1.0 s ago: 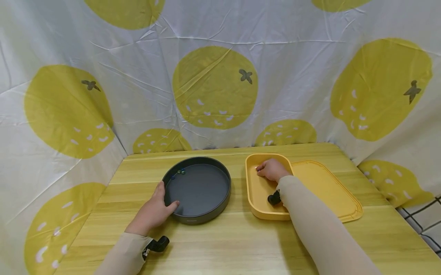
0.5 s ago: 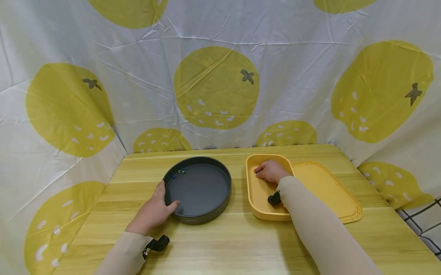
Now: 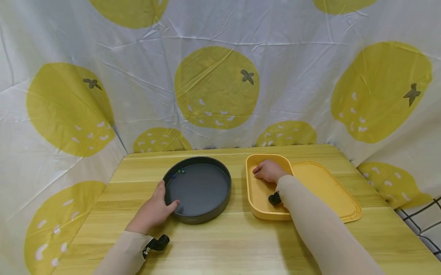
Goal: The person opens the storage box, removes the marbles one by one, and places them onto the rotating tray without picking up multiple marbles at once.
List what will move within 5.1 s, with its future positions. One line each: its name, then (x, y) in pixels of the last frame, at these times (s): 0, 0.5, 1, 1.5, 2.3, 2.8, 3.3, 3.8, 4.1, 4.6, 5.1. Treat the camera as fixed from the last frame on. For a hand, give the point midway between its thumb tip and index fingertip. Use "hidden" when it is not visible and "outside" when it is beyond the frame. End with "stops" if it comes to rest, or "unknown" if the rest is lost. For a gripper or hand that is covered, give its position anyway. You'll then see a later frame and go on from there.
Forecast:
dark blue glass marble: (254, 172) (248, 158) (216, 158) (187, 167) stops
green glass marble: hidden hidden hidden (258, 169) (258, 169) (258, 169) (252, 171) (250, 172) (249, 172) (250, 165) (230, 153)
right hand: (259, 175) (251, 159) (218, 161) (208, 162) (258, 164) (261, 170) (257, 173) (254, 174) (252, 176) (253, 167) (233, 155)

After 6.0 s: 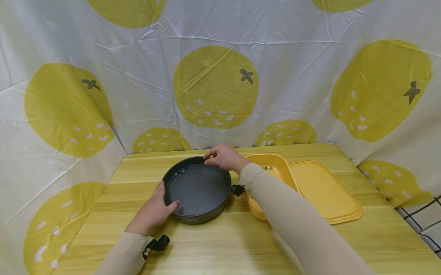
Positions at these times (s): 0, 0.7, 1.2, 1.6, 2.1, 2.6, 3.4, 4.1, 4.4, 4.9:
light blue glass marble: (263, 167) hidden hidden (259, 169) (257, 171) (257, 170) (246, 154) (201, 159) (171, 182) (171, 182)
right hand: (208, 162) (254, 161) (263, 168) (263, 172) (262, 173) (262, 174) (248, 155) (204, 161) (196, 164) (231, 157)

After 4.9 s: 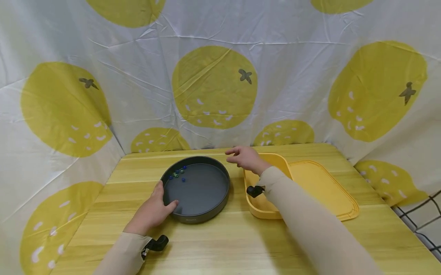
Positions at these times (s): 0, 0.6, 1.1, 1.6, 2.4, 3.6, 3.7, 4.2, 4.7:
yellow-green glass marble: (263, 167) (263, 167) (263, 167) (262, 167) (255, 164) (207, 157) (202, 159) (191, 175) (191, 175)
right hand: (230, 157) (259, 159) (266, 167) (268, 169) (258, 166) (210, 159) (205, 161) (193, 163) (218, 149)

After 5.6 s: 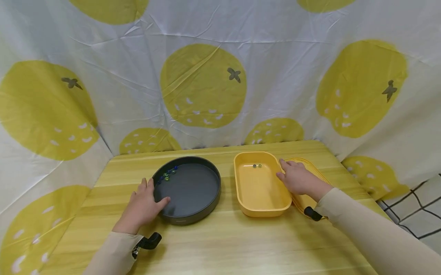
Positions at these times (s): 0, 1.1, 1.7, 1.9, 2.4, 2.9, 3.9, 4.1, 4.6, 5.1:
clear greenish glass marble: (259, 166) (259, 166) hidden hidden hidden hidden (259, 164) (253, 160) (217, 161) (198, 165)
left hand: (165, 188) (256, 160) (263, 168) (263, 170) (255, 173) (255, 174) (266, 168) (259, 163) (223, 163) (203, 168)
right hand: (283, 167) (280, 179) (279, 183) (279, 183) (278, 184) (279, 184) (281, 198) stops

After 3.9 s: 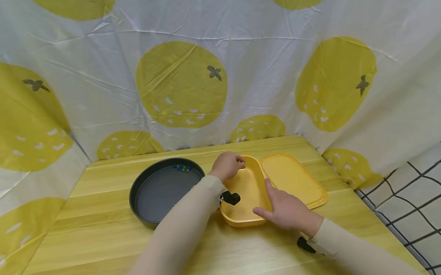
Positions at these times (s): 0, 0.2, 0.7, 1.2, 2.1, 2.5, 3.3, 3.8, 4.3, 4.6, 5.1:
clear greenish glass marble: (243, 162) (236, 159) (200, 161) (181, 166) (182, 168) (183, 169) hidden hidden hidden hidden hidden
clear dark-swirled glass marble: (234, 170) (234, 170) (234, 170) (234, 170) (234, 170) (234, 170) (245, 170) (248, 170) (251, 176) stops
left hand: (250, 165) (243, 161) (206, 163) (187, 169) (210, 163) (251, 166) (250, 173) (251, 173) (257, 176) stops

